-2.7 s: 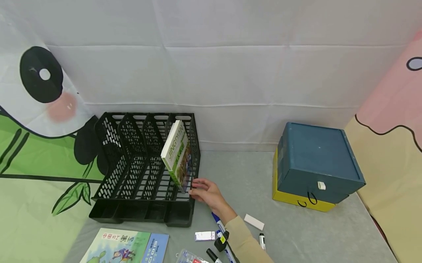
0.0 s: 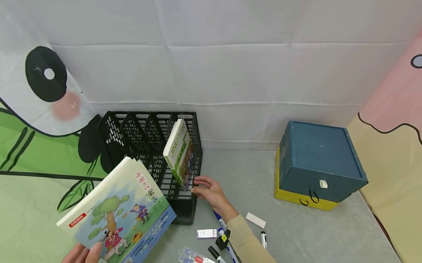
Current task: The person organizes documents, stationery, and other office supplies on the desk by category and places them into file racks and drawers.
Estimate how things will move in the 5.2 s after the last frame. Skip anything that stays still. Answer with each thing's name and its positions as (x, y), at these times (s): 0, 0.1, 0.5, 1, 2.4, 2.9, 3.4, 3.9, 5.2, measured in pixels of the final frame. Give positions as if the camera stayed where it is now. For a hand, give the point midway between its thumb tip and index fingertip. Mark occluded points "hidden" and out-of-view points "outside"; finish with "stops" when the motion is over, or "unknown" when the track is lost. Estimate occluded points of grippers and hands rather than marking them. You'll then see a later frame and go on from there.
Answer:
illustrated book with blue stripe: hidden hidden (135, 190) (155, 170) (172, 153) (175, 150) (178, 149) (181, 149) (182, 150)

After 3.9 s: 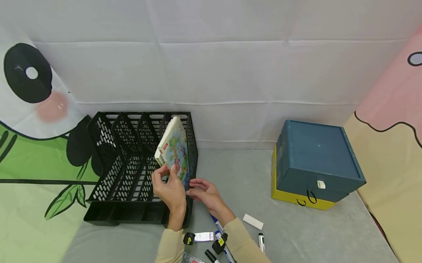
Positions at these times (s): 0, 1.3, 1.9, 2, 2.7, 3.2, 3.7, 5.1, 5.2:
left hand: (166, 166) (170, 169) (167, 171) (167, 171) (171, 169) (190, 163) (212, 160) (270, 164) (273, 163)
right hand: (184, 186) (184, 186) (184, 186) (184, 186) (195, 186) (211, 189) (230, 190) (296, 194) (300, 194)

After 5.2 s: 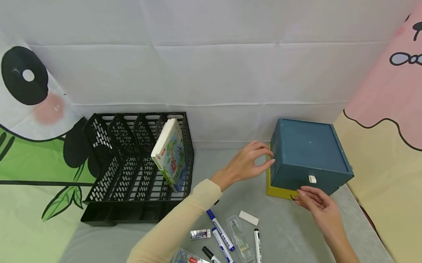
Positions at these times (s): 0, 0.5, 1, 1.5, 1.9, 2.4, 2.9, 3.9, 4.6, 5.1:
blue drawer with white pull tab: (313, 178) (313, 178) (313, 177) (313, 179) (316, 184) (317, 189) (319, 197) stops
left hand: (266, 160) (285, 158) stops
right hand: (293, 189) (304, 182) (303, 179) (306, 182) (308, 191) (310, 206) (313, 222) (334, 217) (363, 190) (353, 191)

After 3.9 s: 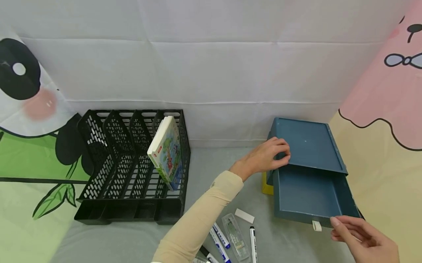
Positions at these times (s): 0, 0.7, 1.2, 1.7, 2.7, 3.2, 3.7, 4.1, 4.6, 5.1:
left hand: (282, 159) (282, 159) (282, 156) (268, 159) (240, 183) (230, 201) (226, 219) (226, 221) (228, 223) (230, 218)
right hand: (329, 215) (357, 189) (347, 190) stops

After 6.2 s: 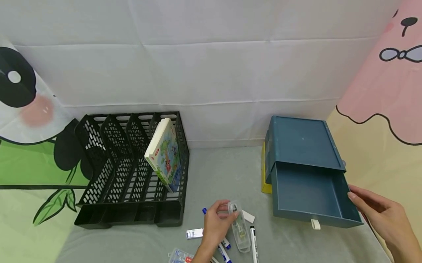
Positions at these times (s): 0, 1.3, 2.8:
clear plastic compass case: (239, 226) (258, 186) (304, 185)
left hand: (228, 206) (241, 167) (293, 168)

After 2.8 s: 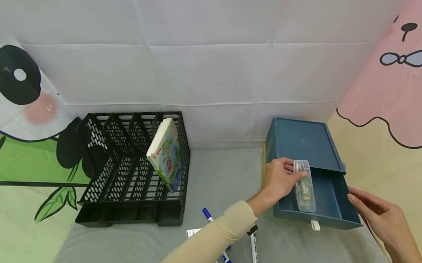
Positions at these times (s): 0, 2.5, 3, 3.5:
clear plastic compass case: (304, 186) hidden hidden (331, 197)

